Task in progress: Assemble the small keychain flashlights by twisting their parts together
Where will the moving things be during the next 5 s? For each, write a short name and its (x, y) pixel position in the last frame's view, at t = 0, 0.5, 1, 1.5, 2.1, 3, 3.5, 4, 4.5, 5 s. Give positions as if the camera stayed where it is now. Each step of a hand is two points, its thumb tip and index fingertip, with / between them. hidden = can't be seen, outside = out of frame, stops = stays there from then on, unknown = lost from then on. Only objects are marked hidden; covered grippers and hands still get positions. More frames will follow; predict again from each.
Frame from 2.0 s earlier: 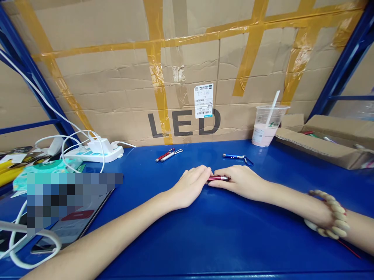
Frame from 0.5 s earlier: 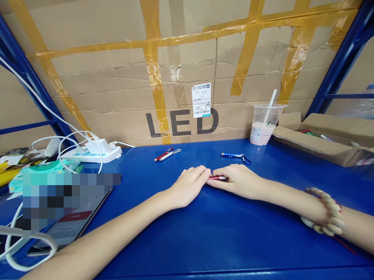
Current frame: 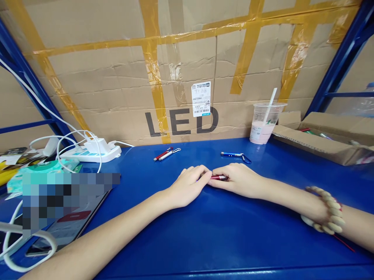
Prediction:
red keychain flashlight: (217, 177) (217, 178) (215, 177) (218, 165) (217, 167) (216, 169) (217, 167) (217, 164) (226, 155) hidden
left hand: (212, 171)/(213, 181) (213, 174)/(213, 182) (214, 175)/(213, 183) (191, 152)/(201, 162) (193, 154)/(204, 166) (194, 155)/(205, 167) (196, 155)/(205, 167) (195, 161)/(196, 161) (170, 159)/(168, 159) (171, 157)/(168, 161)
right hand: (208, 181)/(213, 186) (208, 182)/(216, 187) (209, 180)/(214, 187) (209, 165)/(224, 173) (208, 169)/(221, 176) (208, 174)/(215, 178) (208, 170)/(217, 175) (219, 160)/(222, 163) (231, 153)/(227, 154) (221, 162)/(216, 162)

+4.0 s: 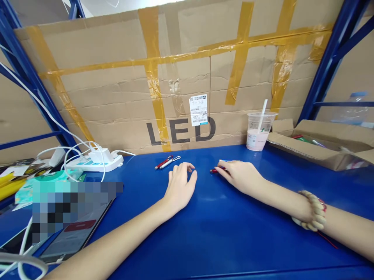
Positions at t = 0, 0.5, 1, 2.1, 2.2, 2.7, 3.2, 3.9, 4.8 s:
red keychain flashlight: (215, 171) (223, 162) hidden (227, 163) stops
silver keychain flashlight: (167, 163) (168, 162) (169, 169) (217, 176) (220, 174) (215, 170) (218, 172) (218, 174) (212, 178)
left hand: (194, 169)/(195, 170) (170, 167)/(169, 167) (172, 165)/(169, 169) (207, 168)/(207, 170) (209, 170)/(212, 169) (196, 164)/(203, 167) (194, 160)/(200, 165) (194, 164)/(201, 167) (194, 165)/(201, 168)
right hand: (217, 168)/(220, 170) (228, 161)/(225, 161) (218, 170)/(214, 170) (207, 180)/(211, 183) (208, 175)/(209, 179) (211, 172)/(207, 174) (212, 174)/(205, 172) (210, 181)/(208, 179) (207, 184)/(203, 183)

